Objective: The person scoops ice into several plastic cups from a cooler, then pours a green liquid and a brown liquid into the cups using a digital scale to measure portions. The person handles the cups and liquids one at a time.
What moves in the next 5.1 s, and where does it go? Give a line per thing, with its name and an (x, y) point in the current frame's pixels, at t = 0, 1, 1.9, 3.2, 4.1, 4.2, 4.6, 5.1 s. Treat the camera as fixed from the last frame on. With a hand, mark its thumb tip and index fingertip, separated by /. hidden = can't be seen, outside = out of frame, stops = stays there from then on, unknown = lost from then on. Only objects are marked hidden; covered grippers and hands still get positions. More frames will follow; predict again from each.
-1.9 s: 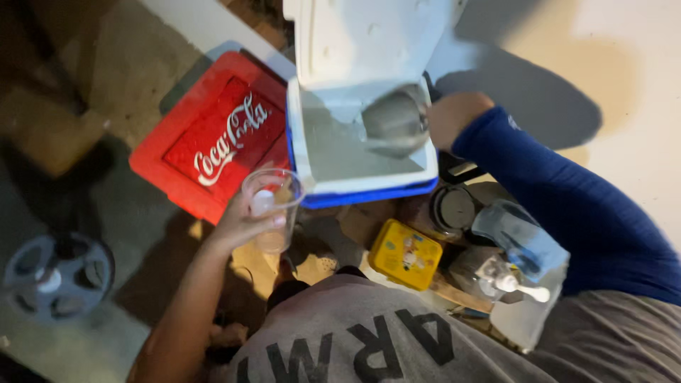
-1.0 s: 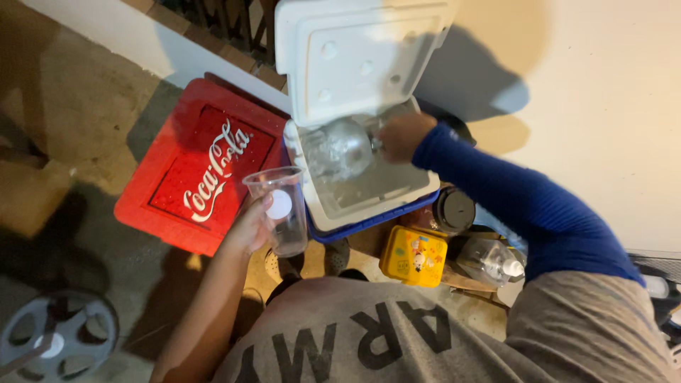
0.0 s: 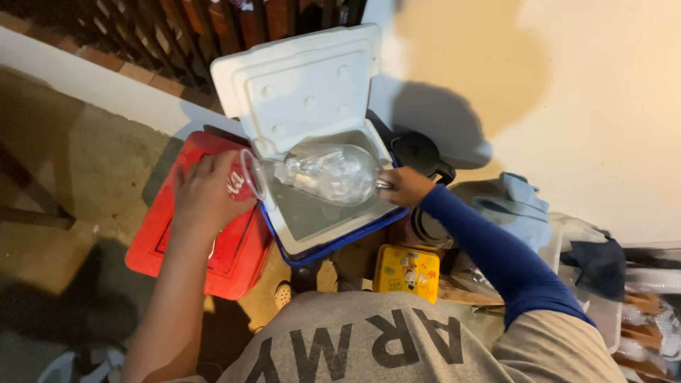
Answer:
metal ice scoop: (335, 174) (419, 147) (317, 191) (312, 184) (323, 168) (324, 168) (330, 161) (389, 137)
clear plastic cup: (240, 177) (314, 170) (198, 249) (212, 243) (218, 244) (219, 240) (239, 197) (311, 152)
left hand: (254, 204)/(233, 151) (336, 187)/(302, 149) (234, 257)/(185, 229) (242, 253)/(197, 222) (248, 256)/(205, 224) (247, 253)/(207, 221) (256, 223)/(232, 177) (329, 181)/(305, 128)
right hand: (381, 192)/(378, 184) (490, 169)/(493, 158) (350, 190)/(350, 189) (349, 175)/(348, 167) (371, 162)/(361, 153) (371, 168)/(367, 160) (384, 172)/(375, 159) (458, 156)/(443, 132)

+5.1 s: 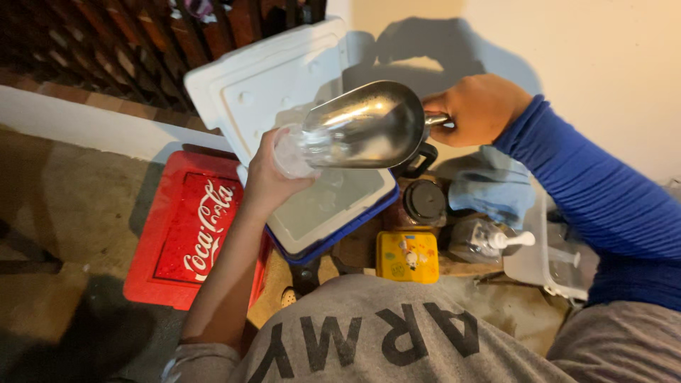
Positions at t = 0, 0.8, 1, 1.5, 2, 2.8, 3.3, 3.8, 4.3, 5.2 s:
metal ice scoop: (367, 126) (381, 156) (387, 149) (387, 153) (387, 153) (363, 149) (323, 164) (299, 178) (302, 191) (301, 189)
clear plastic cup: (295, 152) (313, 164) (306, 165) (281, 178) (298, 180) (245, 179) (160, 246) (188, 291) (198, 287) (223, 281)
left hand: (317, 177)/(285, 130) (327, 189)/(302, 143) (325, 186)/(291, 144) (303, 198)/(265, 160) (319, 204)/(291, 159) (266, 202)/(233, 159) (198, 268)/(146, 220) (221, 303)/(178, 267) (231, 301)/(190, 264) (253, 299)/(213, 262)
right hand: (435, 133)/(418, 113) (430, 173)/(423, 156) (438, 167)/(431, 154) (444, 169)/(436, 156) (459, 163)/(439, 141) (415, 157)/(416, 143) (365, 161)/(364, 161) (319, 206)/(317, 198) (329, 193)/(331, 192) (335, 173)/(336, 166)

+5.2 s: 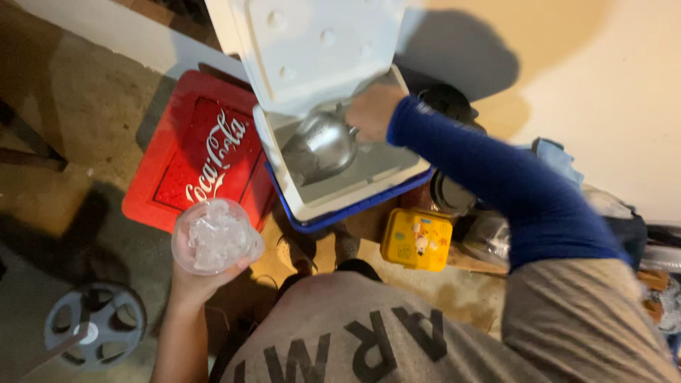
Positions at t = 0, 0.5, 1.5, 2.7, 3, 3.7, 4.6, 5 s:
metal ice scoop: (321, 147) (327, 165) (352, 156) (429, 97) (446, 112) (440, 120) (359, 147) (325, 162)
clear plastic cup: (216, 237) (209, 248) (243, 207) (328, 133) (340, 130) (318, 124) (261, 158) (192, 222)
left hand: (246, 263)/(208, 214) (241, 271)/(197, 223) (268, 230)/(234, 185) (341, 169)/(322, 103) (352, 166)/(339, 102) (346, 158)/(309, 96) (273, 201)/(255, 124) (193, 289)/(199, 184)
right hand: (363, 136)/(366, 128) (368, 147)/(373, 134) (398, 155)/(399, 142) (500, 115)/(499, 93) (514, 136)/(505, 109) (503, 143)/(495, 118) (407, 146)/(406, 137) (369, 138)/(362, 129)

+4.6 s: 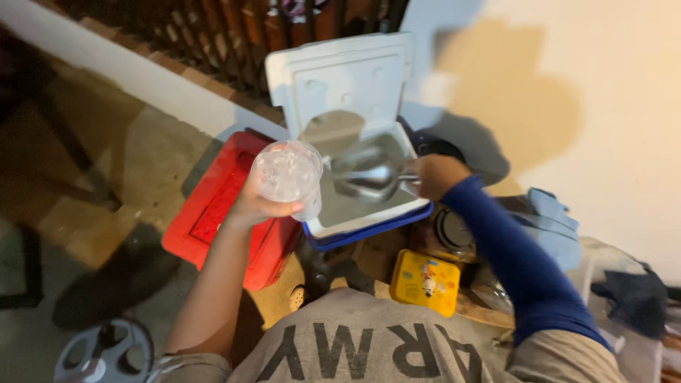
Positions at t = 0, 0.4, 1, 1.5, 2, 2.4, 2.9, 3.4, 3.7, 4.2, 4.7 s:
metal ice scoop: (365, 173) (339, 193) (293, 245) hidden hidden hidden hidden hidden hidden hidden hidden
clear plastic cup: (289, 177) (235, 211) (170, 276) (182, 343) outside outside outside outside stops
white cooler lid: (340, 85) (340, 85) (347, 87) (350, 184) (350, 184) hidden hidden hidden hidden hidden hidden
left hand: (295, 207)/(288, 151) (230, 255)/(245, 183) (137, 340)/(200, 244) (242, 354)/(149, 345) outside outside outside outside outside outside outside
right hand: (408, 183)/(408, 177) (379, 182)/(374, 175) (318, 69)/(328, 26) (344, 173)/(343, 155) outside outside outside outside outside outside outside

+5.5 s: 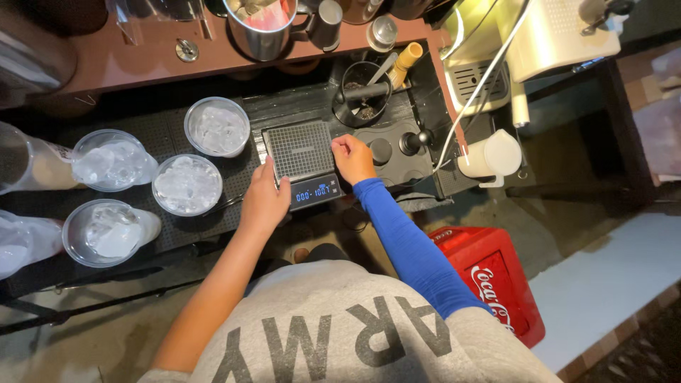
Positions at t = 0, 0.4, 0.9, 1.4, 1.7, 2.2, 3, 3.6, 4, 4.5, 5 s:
clear plastic cup: (187, 185) (187, 185) (187, 185) (187, 185) (187, 185) (187, 185) (195, 180) (183, 115) (176, 113) (169, 115) (169, 115)
black digital scale: (303, 163) (303, 162) (302, 164) (316, 160) (318, 160) (310, 169) stops
clear plastic cup: (217, 128) (217, 128) (217, 128) (217, 128) (217, 128) (217, 128) (212, 127) (230, 115) (233, 111) (232, 107) (240, 105)
left hand: (286, 177)/(267, 155) (280, 175)/(266, 157) (270, 168)/(265, 160) (284, 167)/(289, 158) (288, 167)/(285, 159) (303, 219)/(293, 206) (218, 207)/(170, 147) (201, 142)/(154, 83) (198, 140)/(142, 74) (160, 146)/(69, 87) (138, 258)/(16, 253)
right hand: (335, 146)/(336, 144) (328, 140)/(330, 138) (339, 161)/(337, 147) (353, 159)/(348, 145) (356, 153)/(351, 143) (356, 175)/(361, 165) (224, 158)/(196, 102) (254, 142)/(201, 90) (243, 142)/(211, 79) (216, 144)/(218, 72) (144, 200)/(64, 147)

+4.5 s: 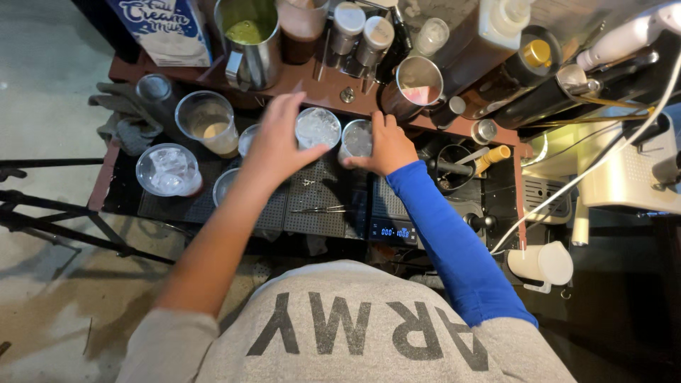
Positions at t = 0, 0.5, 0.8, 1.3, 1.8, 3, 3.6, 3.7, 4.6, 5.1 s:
clear plastic cup: (250, 141) (257, 149) (264, 128) stops
clear plastic cup: (227, 188) (244, 195) (247, 195) (251, 195) (246, 193) (416, 185) stops
steel pitcher of green liquid: (250, 39) (250, 39) (250, 39) (250, 39) (250, 39) (250, 39) (250, 39) (250, 39) (255, 31) (305, 125)
left hand: (324, 148)/(300, 93) (261, 220)/(201, 180) (257, 219)/(202, 182) (260, 214)/(207, 181) (248, 233)/(200, 199) (271, 242)/(253, 211) (188, 208)/(117, 188) (189, 199)/(115, 161) (183, 238)/(127, 206) (215, 233)/(208, 224)
right hand: (347, 162)/(374, 116) (273, 182)/(248, 125) (267, 155)/(261, 111) (255, 150)/(264, 101) (232, 228)/(233, 163) (418, 207)/(424, 161) (393, 205)/(417, 151) (379, 207)/(400, 154) (246, 71)/(239, 82) (346, 165)/(339, 175)

